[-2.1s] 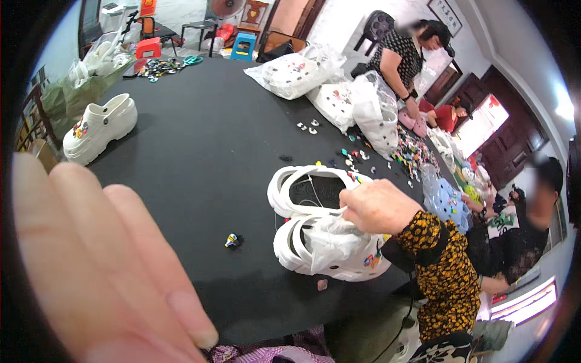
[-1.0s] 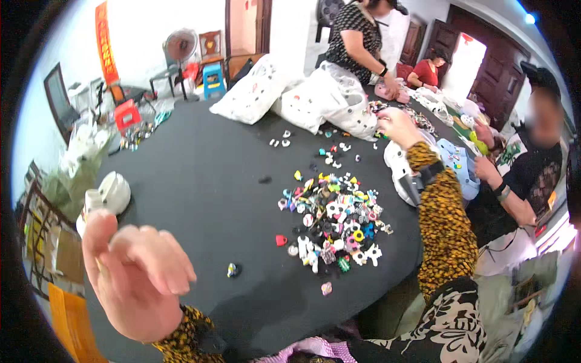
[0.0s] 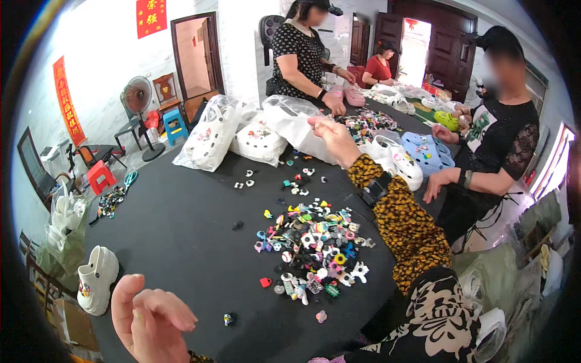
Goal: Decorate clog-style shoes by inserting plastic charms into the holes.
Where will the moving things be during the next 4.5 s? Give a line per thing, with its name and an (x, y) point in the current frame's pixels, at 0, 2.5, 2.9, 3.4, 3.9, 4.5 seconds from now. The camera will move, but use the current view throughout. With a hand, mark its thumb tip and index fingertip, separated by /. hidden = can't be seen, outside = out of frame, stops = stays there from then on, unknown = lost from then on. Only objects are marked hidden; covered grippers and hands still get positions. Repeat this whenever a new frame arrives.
white clog with blue and red charms: (295, 118) (270, 204) (248, 245) (226, 282) (285, 355) outside
white clog with heart and star charms: (310, 143) (307, 253) (288, 284) (275, 321) (242, 300) (234, 316)
translucent plastic shoe bag: (300, 127) (277, 234) (264, 250) (273, 251) (286, 273) (293, 275)
gray checkered charm: hidden (327, 226) (309, 263) (297, 302) hidden hidden
small orange charm: hidden (310, 222) (285, 258) (270, 298) hidden hidden
left hand: (141, 308)/(134, 262) (245, 261)/(254, 239) (229, 301)/(233, 284) (206, 338)/(216, 324) outside/(243, 353) outside/(236, 360)
right hand: (315, 127)/(309, 124) (346, 187)/(336, 196) (335, 190)/(330, 194) (342, 171)/(339, 175) (291, 204)/(278, 169) (325, 190)/(327, 197)

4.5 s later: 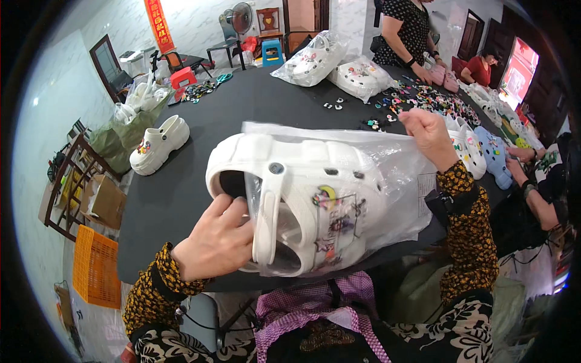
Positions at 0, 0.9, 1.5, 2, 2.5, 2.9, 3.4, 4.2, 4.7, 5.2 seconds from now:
white clog with blue and red charms: (304, 245) (221, 143) (251, 159) (243, 168) stops
white clog with heart and star charms: (290, 177) (258, 187) (286, 186) (284, 181) stops
translucent plastic shoe bag: (345, 195) (374, 186) (408, 150) (411, 161) (376, 167) (362, 140) (362, 145) (381, 160) (396, 190) (365, 165)
gray checkered charm: hidden (268, 150) (297, 151) stops
small orange charm: hidden (246, 150) (283, 152) hidden hidden hidden hidden hidden hidden hidden
left hand: (247, 244)/(266, 224) (213, 198)/(212, 181) (251, 189)/(247, 183) (293, 225)/(310, 180) (306, 125)/(324, 112) (287, 110)/(306, 121) (268, 128)/(282, 130) (288, 159)/(288, 142) (352, 182)/(361, 164) (359, 168)/(364, 137)
right hand: (404, 117)/(403, 126) (451, 114)/(451, 131) (506, 90)/(489, 90) (506, 84)/(490, 80) (488, 89)/(472, 72) (432, 121)/(425, 97) (436, 130)/(428, 114) (449, 137)/(453, 128) (422, 243)/(449, 213) (394, 206)/(402, 136)

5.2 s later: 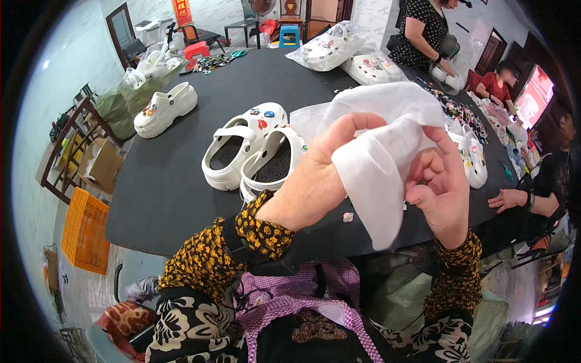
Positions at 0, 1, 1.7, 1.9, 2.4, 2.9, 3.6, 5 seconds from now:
translucent plastic shoe bag: (381, 150) (385, 161) (219, 147) (204, 146) (236, 145) (227, 148) (216, 143) (219, 145)
left hand: (376, 150)/(384, 120) (348, 209)/(327, 116) (213, 158)/(202, 126) (190, 154)/(190, 130) (219, 158)/(223, 144) (214, 167)/(226, 157) (217, 177)/(233, 157) (222, 161)/(229, 149)
right hand: (408, 200)/(422, 128) (415, 167)/(428, 157) (342, 196)/(335, 167) (323, 200)/(315, 177) (305, 202)/(292, 179) (269, 163)/(258, 143) (230, 138)/(225, 130) (223, 129)/(224, 119)

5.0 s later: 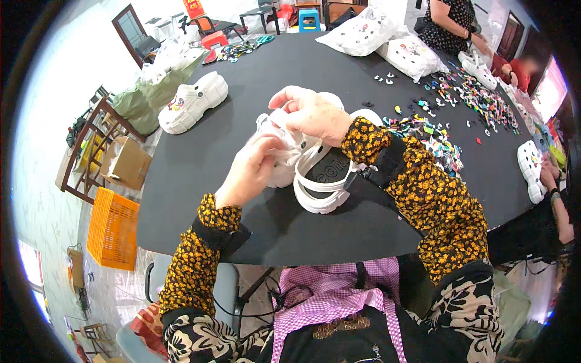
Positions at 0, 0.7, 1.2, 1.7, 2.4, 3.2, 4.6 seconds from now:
white clog with heart and star charms: (331, 168) (331, 168) (331, 168) (331, 168) (342, 152) (318, 188) (317, 183)
translucent plastic shoe bag: (277, 143) (278, 144) (280, 137) (261, 141) stops
gray checkered charm: (366, 121) (366, 121) (366, 121) (366, 121) (372, 134) (375, 197) hidden
small orange charm: (352, 119) (352, 119) (352, 119) (352, 119) (350, 128) (347, 185) hidden
left hand: (270, 157)/(278, 145) (269, 147)/(273, 133) (269, 132)/(270, 117) (273, 135)/(281, 111) (330, 176)/(327, 171) (329, 211)/(330, 198) (335, 188)/(339, 195)
right hand: (273, 123)/(270, 111) (274, 131)/(269, 121) (304, 163)/(286, 148) (388, 140)/(382, 124) (384, 142)/(384, 121) (375, 185)/(373, 169) (342, 171)/(347, 162)

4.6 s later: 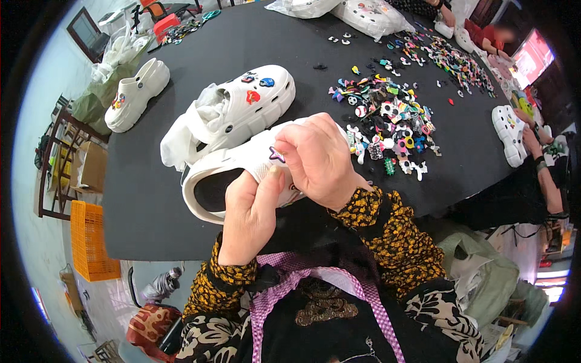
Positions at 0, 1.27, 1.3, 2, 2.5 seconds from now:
white clog with heart and star charms: (257, 165) (278, 161) stops
left hand: (274, 171)/(282, 177) (276, 153)/(287, 155) (276, 153)/(288, 155) (274, 153)/(284, 163) (273, 155)/(285, 155)
right hand: (280, 150)/(282, 139) (312, 186)/(299, 153) (311, 185)/(299, 152) (305, 173)/(292, 153) (306, 180)/(300, 165)

